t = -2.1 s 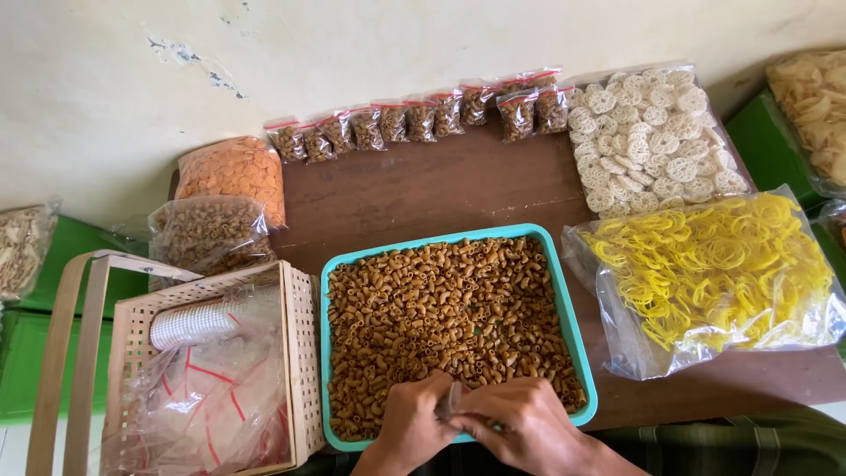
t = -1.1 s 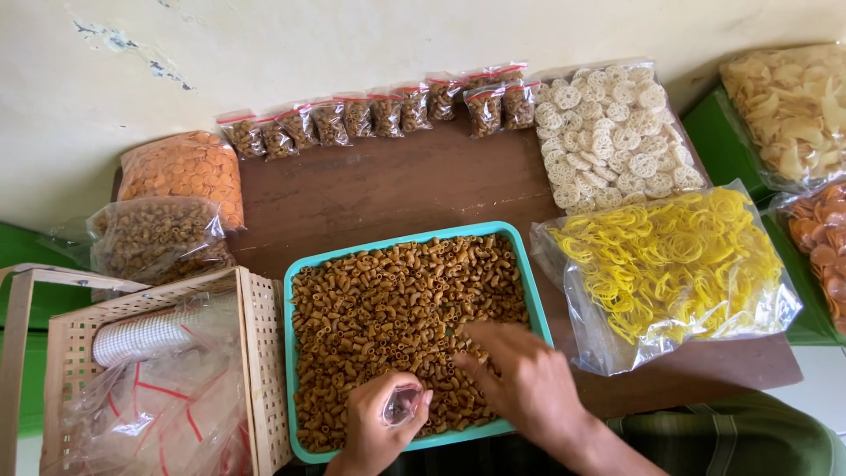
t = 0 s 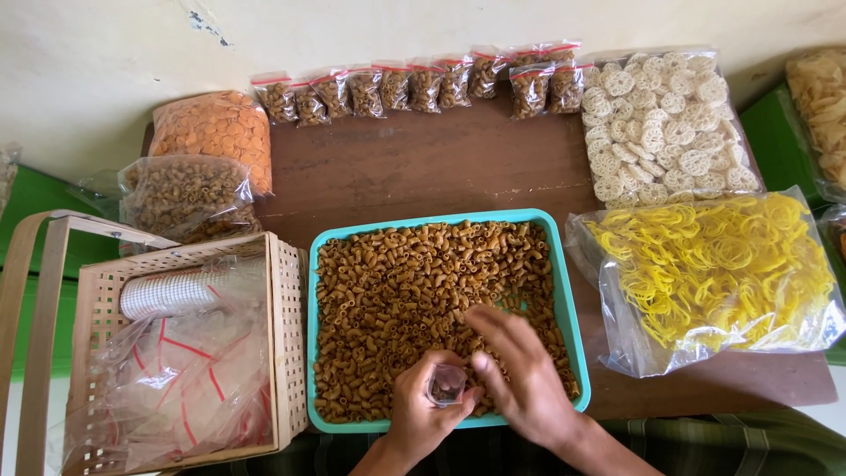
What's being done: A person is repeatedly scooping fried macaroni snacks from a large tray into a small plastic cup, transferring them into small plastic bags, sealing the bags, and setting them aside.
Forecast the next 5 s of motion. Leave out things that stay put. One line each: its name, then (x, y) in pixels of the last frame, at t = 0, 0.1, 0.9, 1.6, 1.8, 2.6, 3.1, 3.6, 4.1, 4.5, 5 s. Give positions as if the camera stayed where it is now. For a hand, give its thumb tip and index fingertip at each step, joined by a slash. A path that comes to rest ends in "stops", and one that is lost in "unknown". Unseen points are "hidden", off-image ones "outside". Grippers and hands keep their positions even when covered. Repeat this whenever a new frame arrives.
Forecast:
right hand: (477, 360)/(468, 313) (487, 331)/(497, 292) (498, 337)/(478, 327) (470, 379)/(464, 336) (467, 368)/(461, 363) (485, 334)/(497, 293) (465, 357)/(464, 352) (459, 396)/(451, 351) (471, 354)/(474, 354) (465, 355)/(467, 349) (471, 351)/(477, 342)

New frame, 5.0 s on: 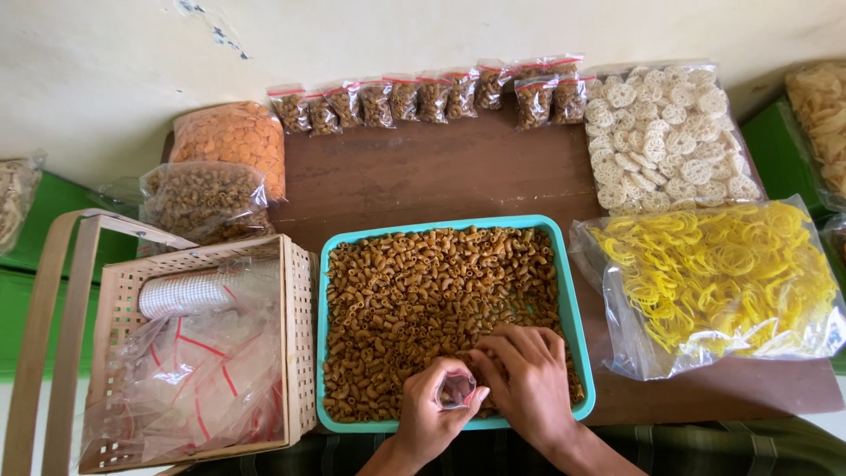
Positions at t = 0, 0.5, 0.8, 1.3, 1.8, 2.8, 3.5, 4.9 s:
left hand: (488, 390)/(470, 381) (488, 389)/(471, 382) (489, 387)/(472, 383) (478, 393)/(474, 379) (486, 383)/(472, 379) (470, 382)/(459, 379) (477, 386)/(470, 385) (473, 389)/(471, 376)
right hand: (474, 356)/(480, 346) (477, 360)/(483, 326) (477, 365)/(482, 365) (472, 359)/(470, 345) (477, 366)/(482, 363) (469, 369)/(477, 352) (445, 401)/(449, 382) (460, 381)/(462, 363)

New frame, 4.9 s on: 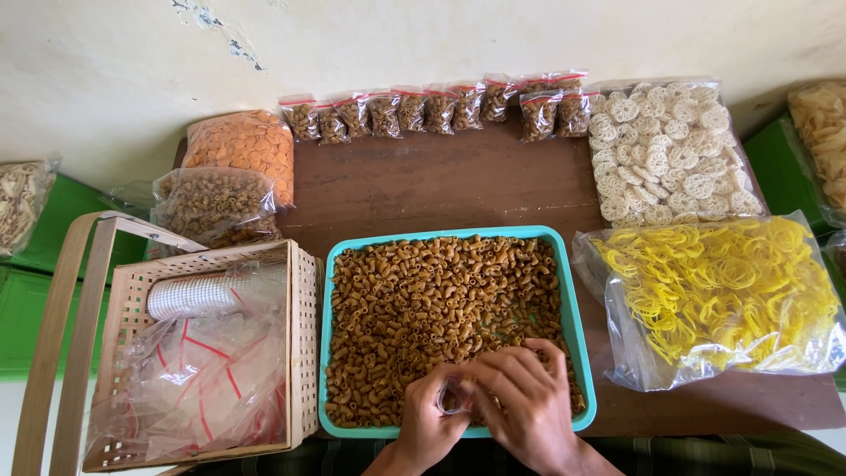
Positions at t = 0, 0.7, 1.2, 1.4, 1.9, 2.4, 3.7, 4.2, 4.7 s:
right hand: (462, 385)/(465, 367) (478, 380)/(478, 362) (471, 369)/(472, 353) (471, 368)/(469, 353) (448, 414)/(446, 374) (475, 372)/(482, 340) (467, 366)/(469, 352) (470, 369)/(485, 325) (471, 361)/(476, 361)

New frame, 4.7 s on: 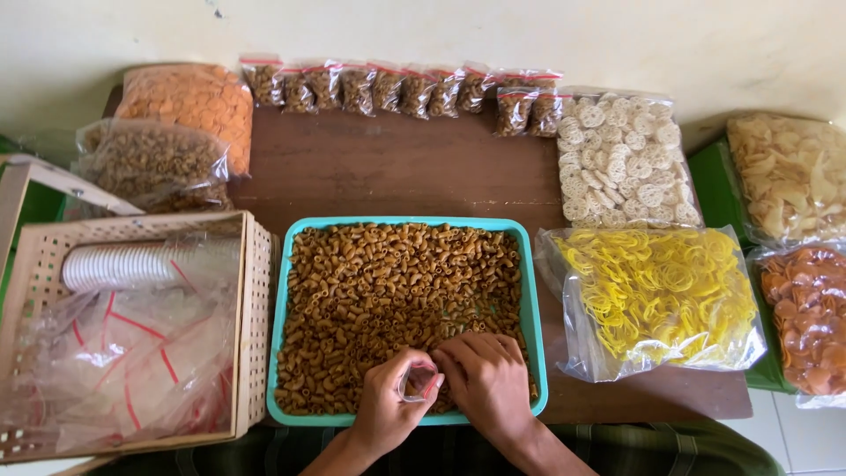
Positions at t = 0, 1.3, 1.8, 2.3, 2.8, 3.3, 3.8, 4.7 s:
left hand: (442, 380)/(434, 372) (440, 383)/(431, 373) (439, 392)/(434, 380) (442, 387)/(433, 374) (441, 383)/(431, 377) (442, 386)/(434, 380) (440, 391)/(425, 386) (436, 377)/(427, 375)
right hand: (437, 352)/(441, 353) (445, 373)/(443, 365) (429, 381)/(428, 382) (446, 371)/(444, 355) (448, 364)/(455, 358) (442, 355)/(441, 339) (404, 414)/(397, 368) (444, 362)/(443, 356)

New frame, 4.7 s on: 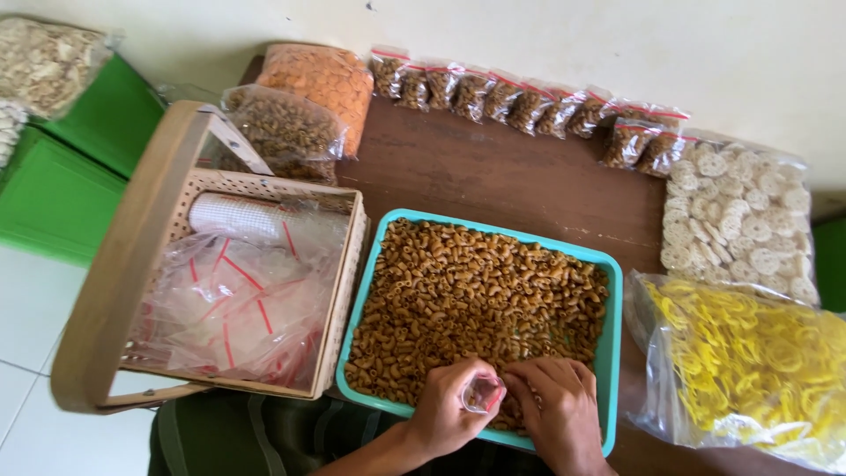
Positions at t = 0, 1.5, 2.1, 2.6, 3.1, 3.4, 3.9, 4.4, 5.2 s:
right hand: (509, 379)/(508, 372) (513, 370)/(518, 354) (509, 399)/(510, 355) (502, 381)/(507, 375) (516, 381)/(513, 347) (505, 396)/(508, 356) (518, 369)/(519, 355) (504, 377)/(520, 334) (509, 383)/(510, 361)

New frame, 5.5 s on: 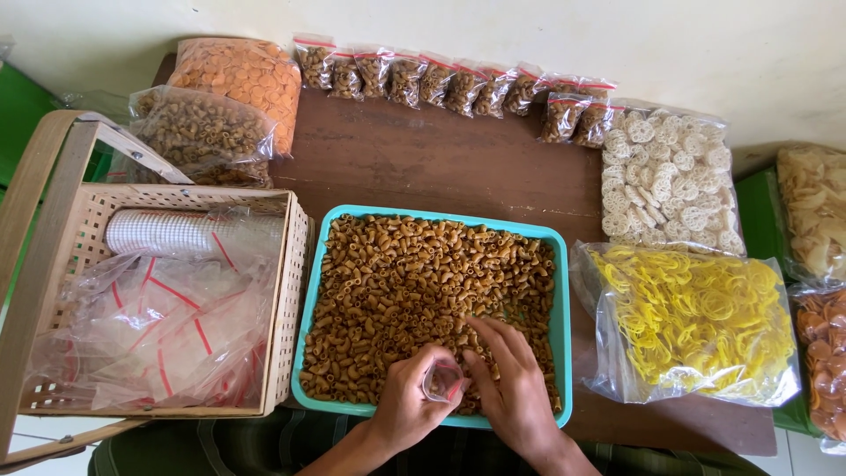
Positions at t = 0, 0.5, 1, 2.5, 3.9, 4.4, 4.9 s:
left hand: (467, 385)/(457, 373) (480, 419)/(457, 366) (483, 403)/(459, 359) (451, 381)/(453, 360) (469, 383)/(445, 364) stops
right hand: (469, 353)/(468, 317) (463, 371)/(458, 366) (473, 389)/(455, 347) (470, 352)/(486, 317) (465, 371)/(462, 360) (473, 362)/(468, 322) (466, 372)/(459, 359)

